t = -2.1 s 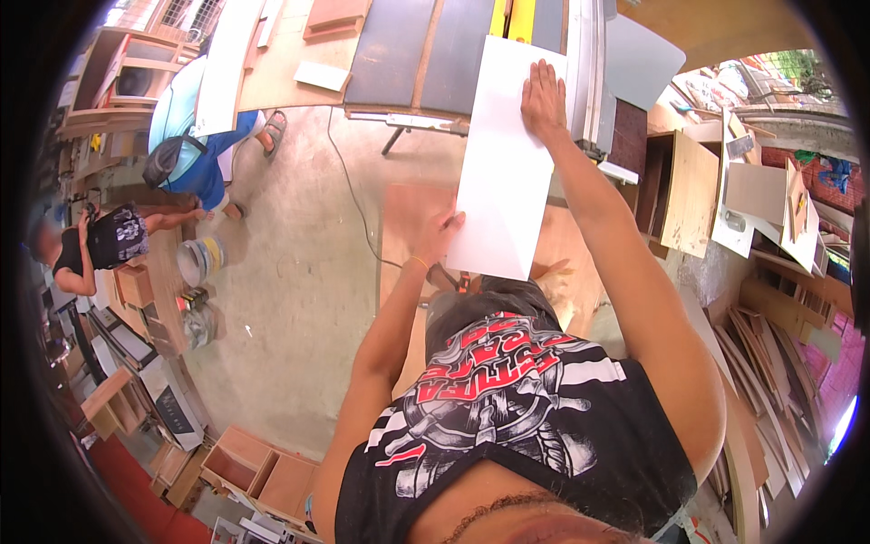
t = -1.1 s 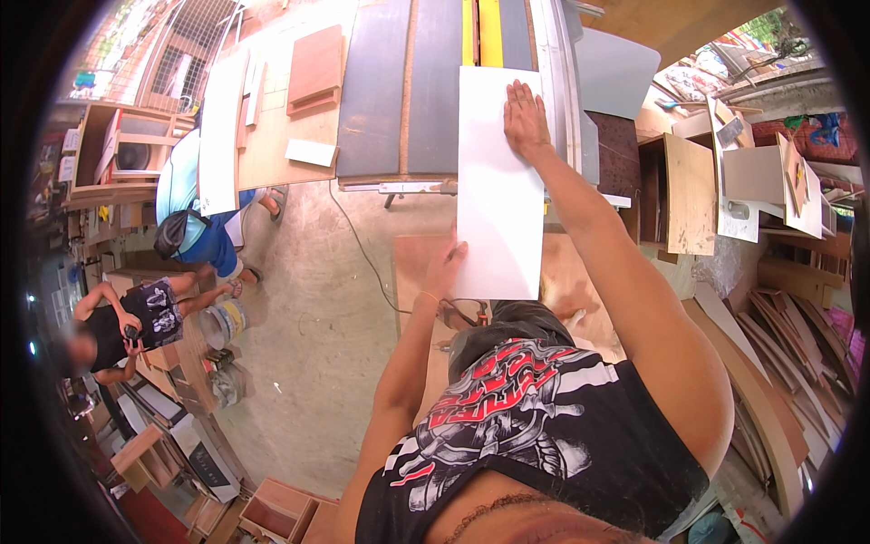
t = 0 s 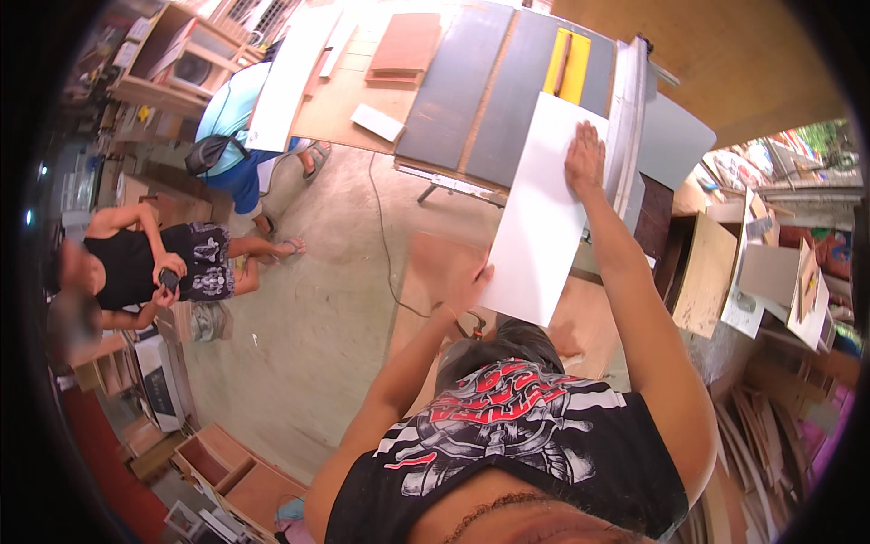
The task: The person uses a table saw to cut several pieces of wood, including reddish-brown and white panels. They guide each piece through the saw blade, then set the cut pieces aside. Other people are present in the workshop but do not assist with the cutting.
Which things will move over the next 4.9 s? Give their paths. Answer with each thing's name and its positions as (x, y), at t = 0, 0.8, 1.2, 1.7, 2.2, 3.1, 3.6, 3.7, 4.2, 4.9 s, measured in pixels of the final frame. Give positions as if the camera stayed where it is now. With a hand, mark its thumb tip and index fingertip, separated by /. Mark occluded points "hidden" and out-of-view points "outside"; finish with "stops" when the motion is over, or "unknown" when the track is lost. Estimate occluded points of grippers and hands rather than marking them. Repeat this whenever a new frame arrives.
white laminated panel: (542, 207) (546, 200) (551, 190) (553, 175) (557, 159) (561, 143) (562, 139) (563, 135) (567, 122) (570, 98)
left hand: (491, 271)/(487, 247) (487, 280)/(485, 260) (491, 268)/(490, 251) (496, 250)/(498, 238) (504, 227)/(504, 211) (501, 230)/(504, 205) (502, 222)/(510, 199) (505, 217)/(512, 194) (510, 197)/(519, 175) (519, 171)/(525, 152)
right hand: (574, 142)/(580, 124) (576, 136)/(582, 119) (579, 125)/(585, 109) (581, 113)/(586, 97) (585, 96)/(589, 82) unknown

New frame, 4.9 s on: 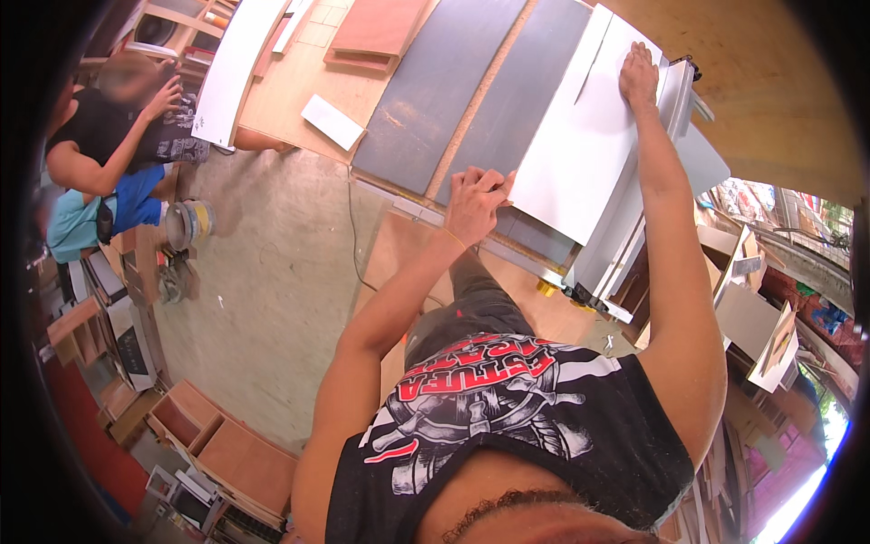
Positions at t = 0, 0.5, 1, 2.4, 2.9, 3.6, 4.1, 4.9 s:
white laminated panel: (587, 122) (592, 114) (601, 108) (606, 92) (611, 81) (607, 60) (609, 66) (631, 71)
left hand: (504, 200)/(515, 179) (511, 186)/(523, 166) (514, 169)/(526, 153) (535, 142)/(544, 126) (542, 130)/(551, 115) (544, 122)/(548, 117) (552, 136)/(549, 115) (406, 219)/(406, 207)

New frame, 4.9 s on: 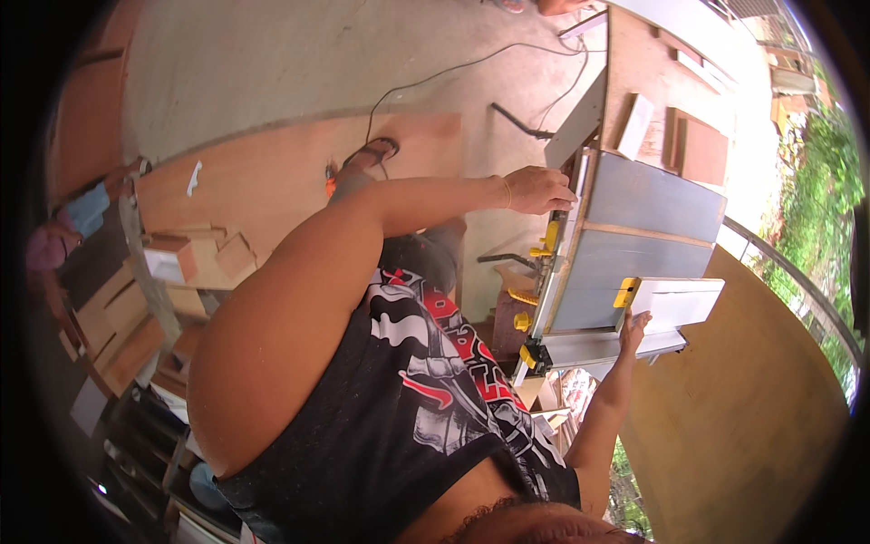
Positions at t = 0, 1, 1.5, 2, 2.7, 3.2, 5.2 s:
left hand: (565, 207)/(570, 200) (440, 175)/(439, 173) (430, 175)/(430, 174) (440, 177)/(437, 176) (412, 190)/(410, 192) (412, 196)/(410, 198) (407, 170)/(403, 174)

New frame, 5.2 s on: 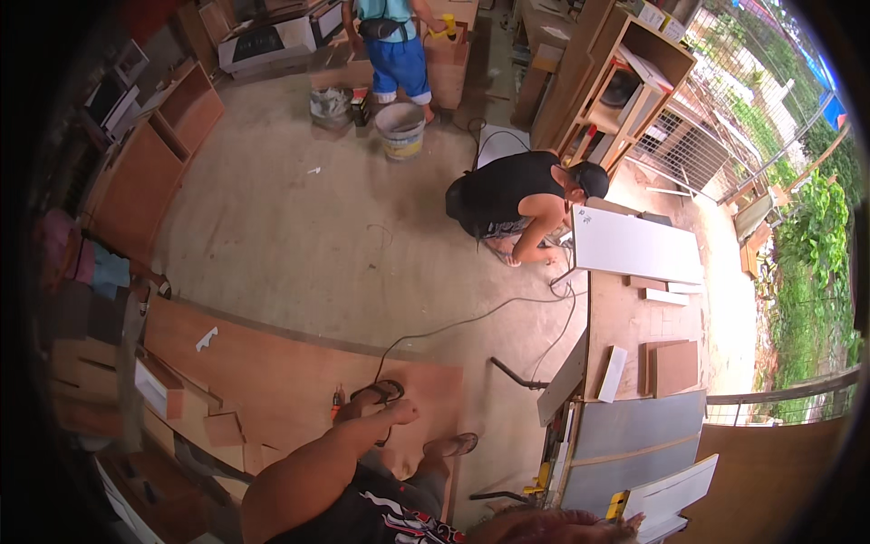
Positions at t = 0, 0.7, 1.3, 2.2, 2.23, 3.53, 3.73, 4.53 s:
left hand: (413, 414)/(409, 416) (419, 421)/(417, 422) (418, 415)/(412, 417) (417, 428)/(415, 429) (417, 429)/(414, 430) (486, 436)/(481, 436) (512, 439)/(512, 440) (554, 435)/(557, 434)

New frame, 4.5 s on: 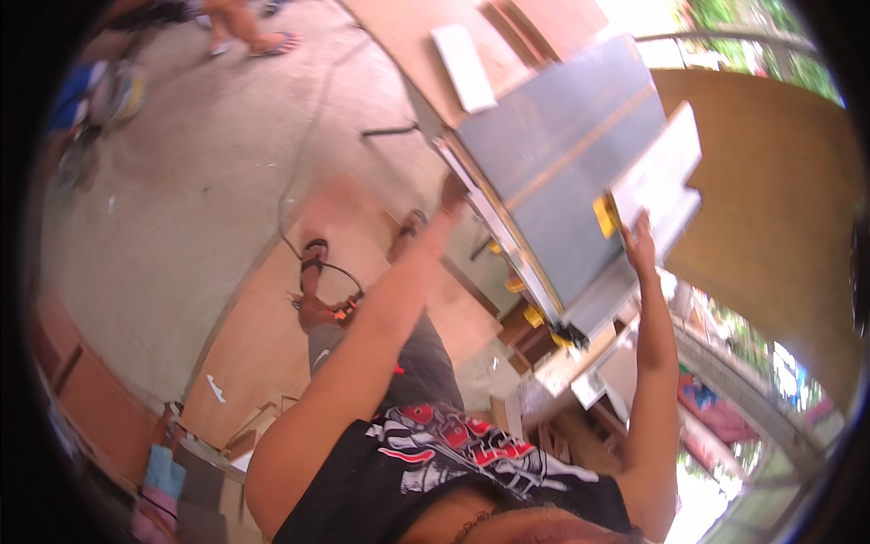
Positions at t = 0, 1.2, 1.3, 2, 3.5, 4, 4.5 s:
left hand: (472, 173)/(477, 168) (470, 182)/(474, 169) (462, 191)/(466, 179) (365, 263)/(367, 261) (349, 264)/(350, 261) (358, 275)/(359, 272) (363, 271)/(365, 267)

